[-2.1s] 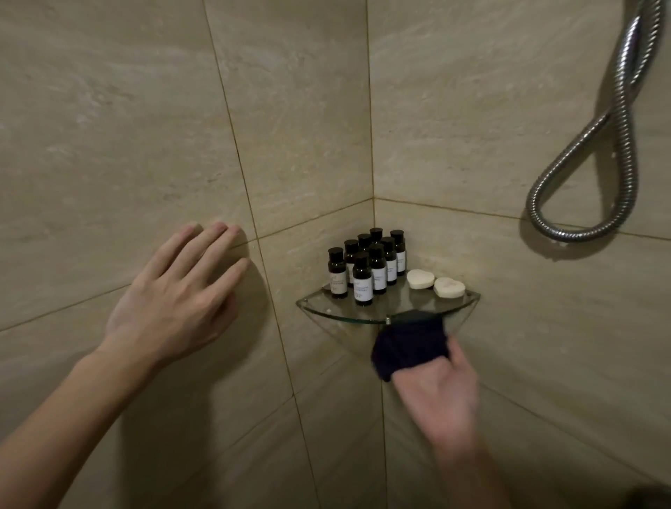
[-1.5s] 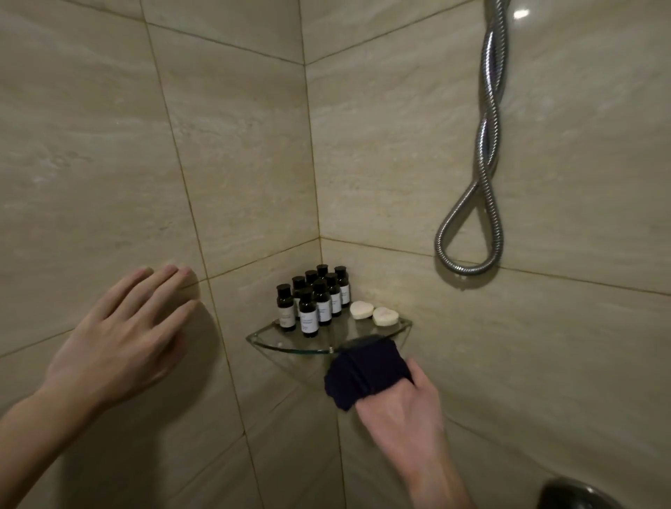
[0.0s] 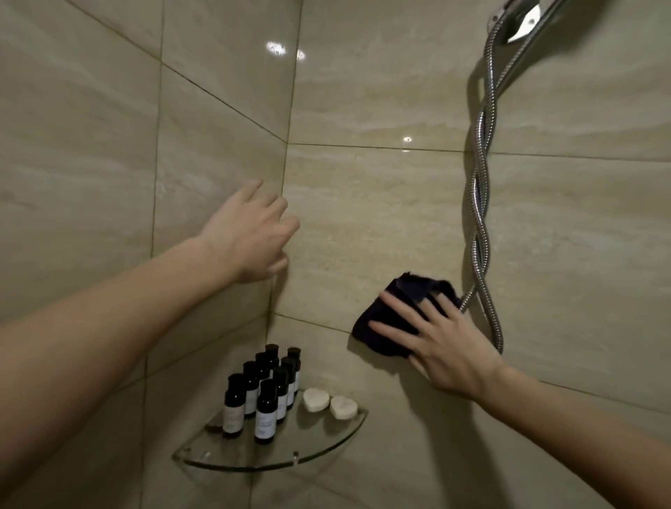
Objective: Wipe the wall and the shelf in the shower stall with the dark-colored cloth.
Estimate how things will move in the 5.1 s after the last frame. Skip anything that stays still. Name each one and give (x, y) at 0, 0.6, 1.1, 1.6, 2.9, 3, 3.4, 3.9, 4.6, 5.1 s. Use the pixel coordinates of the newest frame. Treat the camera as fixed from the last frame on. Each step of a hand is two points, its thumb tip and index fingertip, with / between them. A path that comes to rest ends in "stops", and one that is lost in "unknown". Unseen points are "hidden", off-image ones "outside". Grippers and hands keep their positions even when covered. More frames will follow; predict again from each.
dark navy cloth: (405, 311) (419, 146) (411, 370) (528, 341) outside outside outside (443, 466) outside outside
left hand: (290, 255)/(286, 220) (349, 216)/(328, 173) (367, 249)/(350, 200) (398, 296)/(366, 236) (546, 379)/(577, 324) (544, 387)/(576, 332) (499, 475)/(527, 414) outside outside outside
right hand: (408, 353)/(378, 316) (403, 185)/(396, 138) (417, 417)/(387, 369) (541, 388)/(496, 336) outside outside/(670, 353) outside outside/(419, 467) outside outside

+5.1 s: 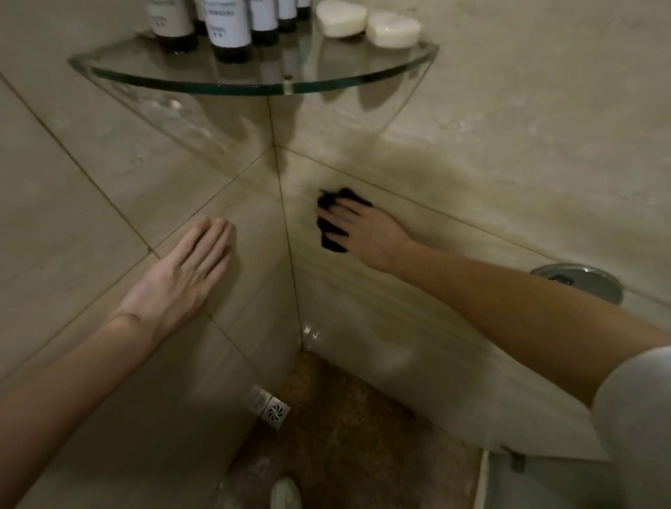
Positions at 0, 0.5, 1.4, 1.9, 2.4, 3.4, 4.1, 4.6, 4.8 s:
dark navy cloth: (341, 216) (376, 303) (215, 174) (609, 265) (601, 283) (487, 357) (507, 328) (543, 295) (502, 286)
left hand: (213, 281)/(232, 237) (220, 290)/(238, 240) (153, 268)/(134, 249) (386, 308)/(365, 293) (436, 350)/(416, 329) (528, 226)/(655, 170) (546, 238)/(663, 175) (540, 241)/(616, 181) (507, 231)/(584, 178)
right hand: (350, 241)/(330, 226) (375, 315)/(375, 315) (225, 170)/(224, 155) (601, 288)/(624, 246) (624, 325)/(583, 290) (490, 361)/(502, 336) (535, 345)/(524, 334) (568, 309)/(547, 308) (511, 298)/(508, 296)

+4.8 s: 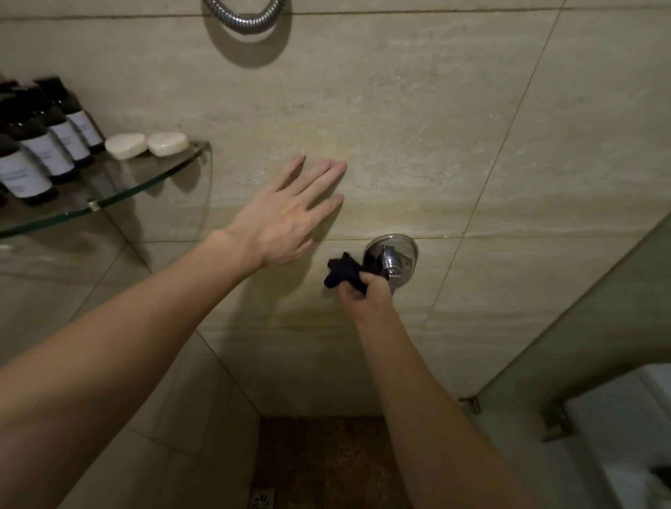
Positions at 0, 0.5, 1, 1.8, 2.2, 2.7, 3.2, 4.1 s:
dark navy cloth: (347, 272) (371, 202) (245, 197) (117, 221) outside outside outside (2, 482)
left hand: (316, 235)/(338, 187) (291, 241)/(311, 193) (102, 331)/(91, 321) outside outside outside outside outside
right hand: (352, 277)/(358, 277) (375, 200)/(395, 192) (237, 216)/(245, 172) (69, 209)/(65, 191) outside outside outside/(17, 344) (20, 482)/outside

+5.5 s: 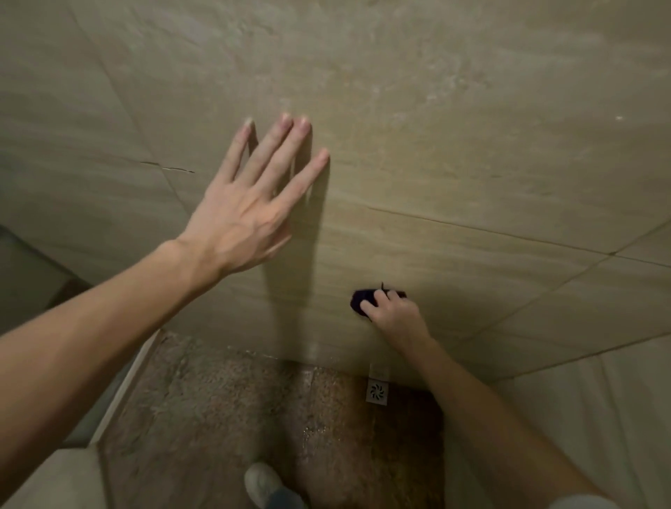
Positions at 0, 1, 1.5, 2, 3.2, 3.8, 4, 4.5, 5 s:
dark navy cloth: (374, 300) (74, 296) outside outside outside outside outside outside outside
left hand: (284, 222)/(318, 146) (14, 424)/(18, 421) unknown
right hand: (380, 319)/(370, 310) (76, 298)/(58, 282) outside outside outside outside outside outside outside

